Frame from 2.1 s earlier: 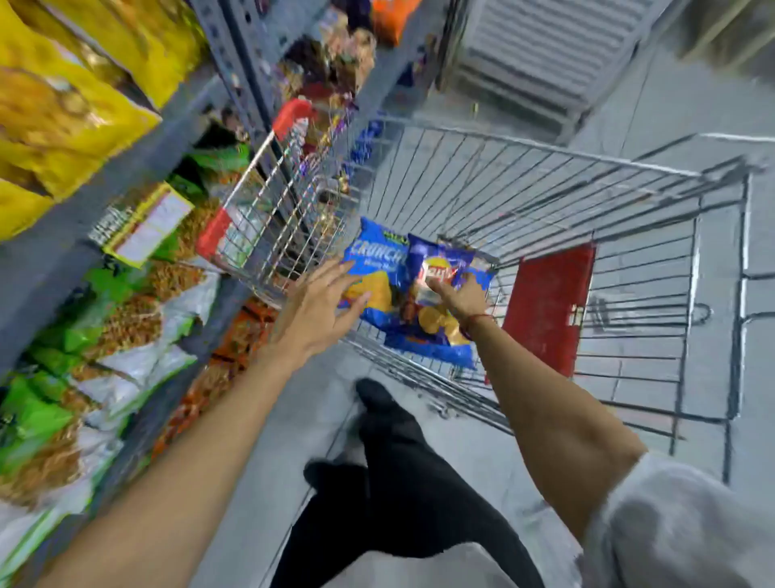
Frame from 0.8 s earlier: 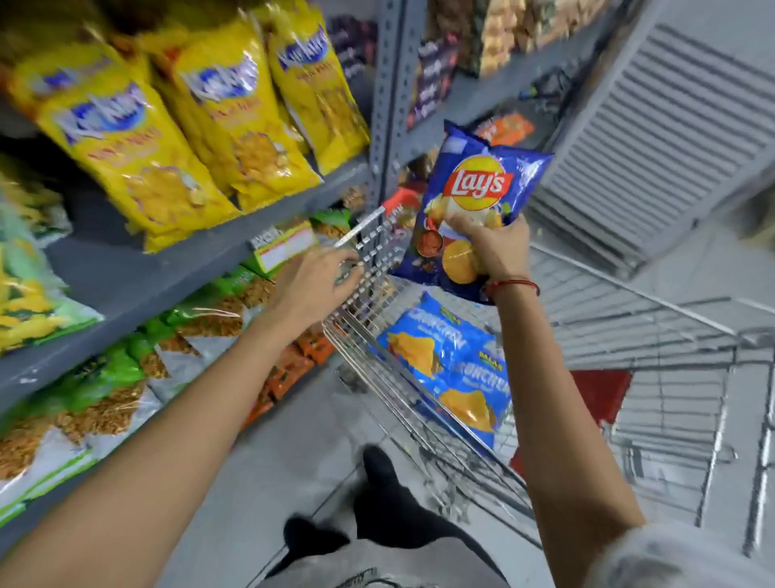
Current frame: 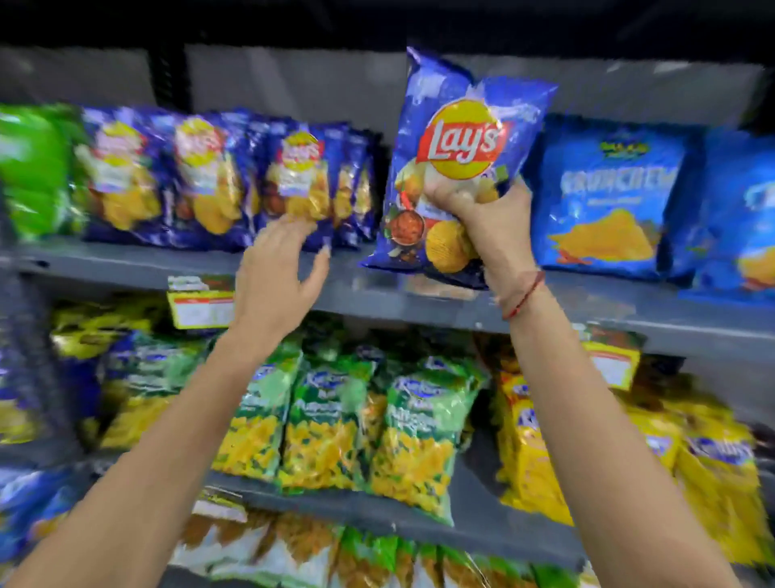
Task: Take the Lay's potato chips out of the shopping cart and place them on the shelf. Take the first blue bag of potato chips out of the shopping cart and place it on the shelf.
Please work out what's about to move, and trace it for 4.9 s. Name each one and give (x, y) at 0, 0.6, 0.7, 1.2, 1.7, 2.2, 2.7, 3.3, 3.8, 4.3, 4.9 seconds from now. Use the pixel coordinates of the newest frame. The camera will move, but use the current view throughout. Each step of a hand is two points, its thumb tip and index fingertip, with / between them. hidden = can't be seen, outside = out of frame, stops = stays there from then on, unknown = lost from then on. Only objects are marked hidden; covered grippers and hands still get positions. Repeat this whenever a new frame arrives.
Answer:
dark blue Lay's chips bag: (454, 176) (298, 180) stops
blue Balaji Crunchem chips bag: outside outside outside outside outside outside outside outside outside outside (687, 167)
left hand: (322, 251)/(310, 231) (261, 257)/(248, 261) (261, 253)/(247, 256) (252, 245)/(239, 256) (512, 330)/(502, 323) outside outside outside outside outside (652, 206)/(615, 164)
right hand: (426, 190)/(465, 165) (277, 170)/(332, 167) (276, 167)/(338, 167) (314, 163)/(362, 161) (611, 338)/(619, 336) outside outside outside outside outside (723, 131)/(741, 129)

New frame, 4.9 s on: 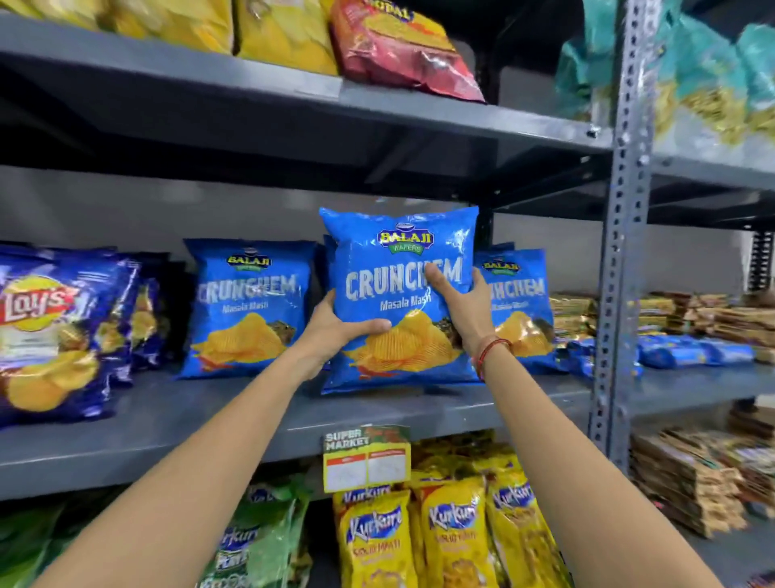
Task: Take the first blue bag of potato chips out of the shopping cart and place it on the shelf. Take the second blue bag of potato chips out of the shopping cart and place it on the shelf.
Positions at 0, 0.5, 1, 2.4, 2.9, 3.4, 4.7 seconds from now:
blue Balaji Crunchem chips bag: (401, 301) (388, 315) (382, 321) stops
blue Balaji Crunchem chips bag: hidden hidden hidden outside outside outside (246, 307)
left hand: (392, 328)/(369, 292) (379, 333)/(354, 309) (446, 362)/(435, 330) outside outside outside (230, 363)/(204, 307)
right hand: (426, 269)/(441, 265) (415, 284)/(434, 288) (491, 355)/(502, 350) outside outside outside (246, 309)/(294, 272)

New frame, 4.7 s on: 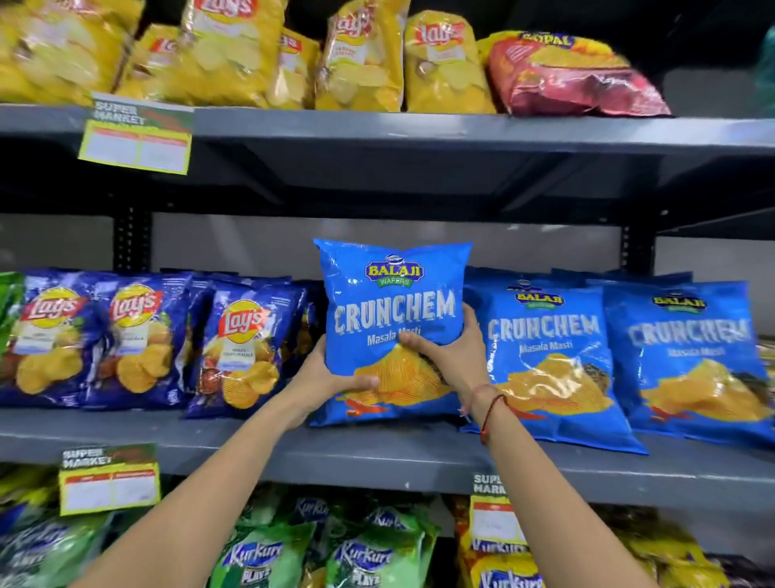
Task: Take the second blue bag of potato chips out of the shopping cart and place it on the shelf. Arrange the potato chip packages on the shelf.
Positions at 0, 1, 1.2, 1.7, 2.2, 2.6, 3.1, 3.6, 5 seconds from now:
dark blue Lay's chips bag: (242, 348) (242, 348) (242, 348) (231, 344) (229, 338) (224, 345) stops
left hand: (383, 386)/(359, 331) (288, 376)/(279, 339) (218, 388)/(218, 362) (164, 419)/(162, 442) (159, 418)/(165, 431) (160, 408)/(165, 404) (322, 317)/(312, 323) (348, 318)/(360, 330) (507, 329)/(479, 323)
right hand: (399, 336)/(439, 302) (343, 321)/(376, 293) (268, 342)/(314, 316) (202, 387)/(267, 348) (193, 386)/(269, 343) (224, 365)/(281, 328) (400, 339)/(451, 331) (398, 353)/(427, 332) (564, 339)/(603, 333)

